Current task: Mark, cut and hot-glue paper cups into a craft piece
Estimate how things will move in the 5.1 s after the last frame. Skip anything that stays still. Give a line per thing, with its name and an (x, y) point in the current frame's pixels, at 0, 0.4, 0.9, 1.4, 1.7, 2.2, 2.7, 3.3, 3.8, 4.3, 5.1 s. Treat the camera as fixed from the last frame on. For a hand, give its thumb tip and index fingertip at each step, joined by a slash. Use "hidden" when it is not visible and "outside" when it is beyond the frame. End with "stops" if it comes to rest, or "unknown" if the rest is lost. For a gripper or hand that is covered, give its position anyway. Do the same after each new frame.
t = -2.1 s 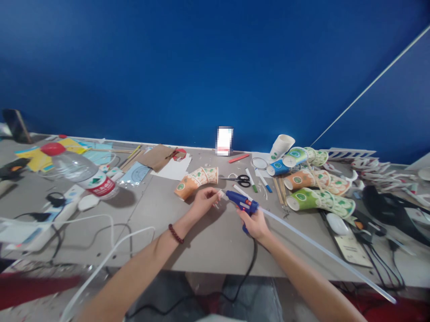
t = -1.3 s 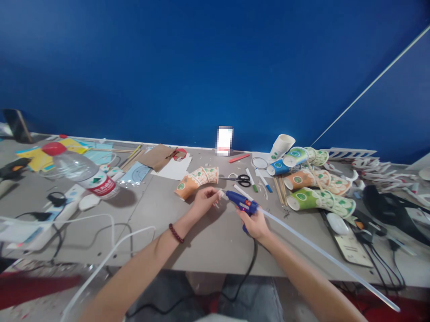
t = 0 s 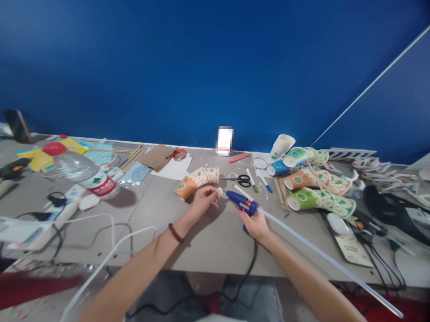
blue hot glue gun: (243, 204) (243, 204) (243, 204) (246, 201) (248, 200) (250, 200) (247, 200) (247, 200) (246, 200) (240, 202) (234, 213)
small white paper cutout: (220, 191) (220, 191) (220, 191) (219, 190) (218, 188) (214, 187) (218, 189) (217, 189) (216, 188) (224, 196) (233, 205)
left hand: (223, 191)/(218, 198) (223, 191)/(219, 197) (223, 191)/(218, 197) (223, 190)/(218, 197) (223, 188)/(217, 194) (215, 187)/(211, 193) (220, 189)/(216, 196) (220, 189)/(216, 196) (219, 188)/(215, 195) (223, 198)/(226, 197) (224, 209)/(232, 203)

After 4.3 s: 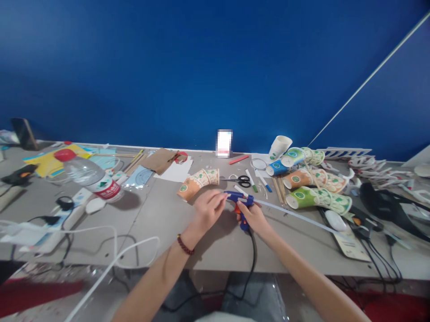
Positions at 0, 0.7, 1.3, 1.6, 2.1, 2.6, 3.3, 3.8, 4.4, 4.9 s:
blue hot glue gun: (241, 201) (235, 212) (234, 215) (235, 218) (235, 213) stops
small white paper cutout: (225, 196) (234, 204) (234, 211) (236, 215) (234, 214) (233, 212) (227, 195) (230, 186) (235, 177) (236, 174)
orange patterned paper cup assembly: (198, 182) (198, 182) (198, 182) (198, 182) (198, 182) (198, 182) (198, 182) (198, 182) (205, 174) (211, 172)
left hand: (224, 198)/(227, 197) (225, 208)/(233, 203) (227, 212)/(234, 209) (228, 219)/(238, 215) (226, 213)/(236, 210) (225, 208)/(236, 206) (223, 192)/(225, 193) (216, 177)/(218, 172) (210, 179)/(212, 167) (219, 177)/(215, 162)
right hand: (237, 200)/(237, 214) (230, 216)/(232, 225) (229, 215)/(234, 225) (231, 217)/(231, 222) (236, 203)/(234, 209) (232, 208)/(233, 210) (229, 196)/(231, 199) (232, 186)/(234, 190) (236, 178)/(240, 180) (237, 173)/(241, 177)

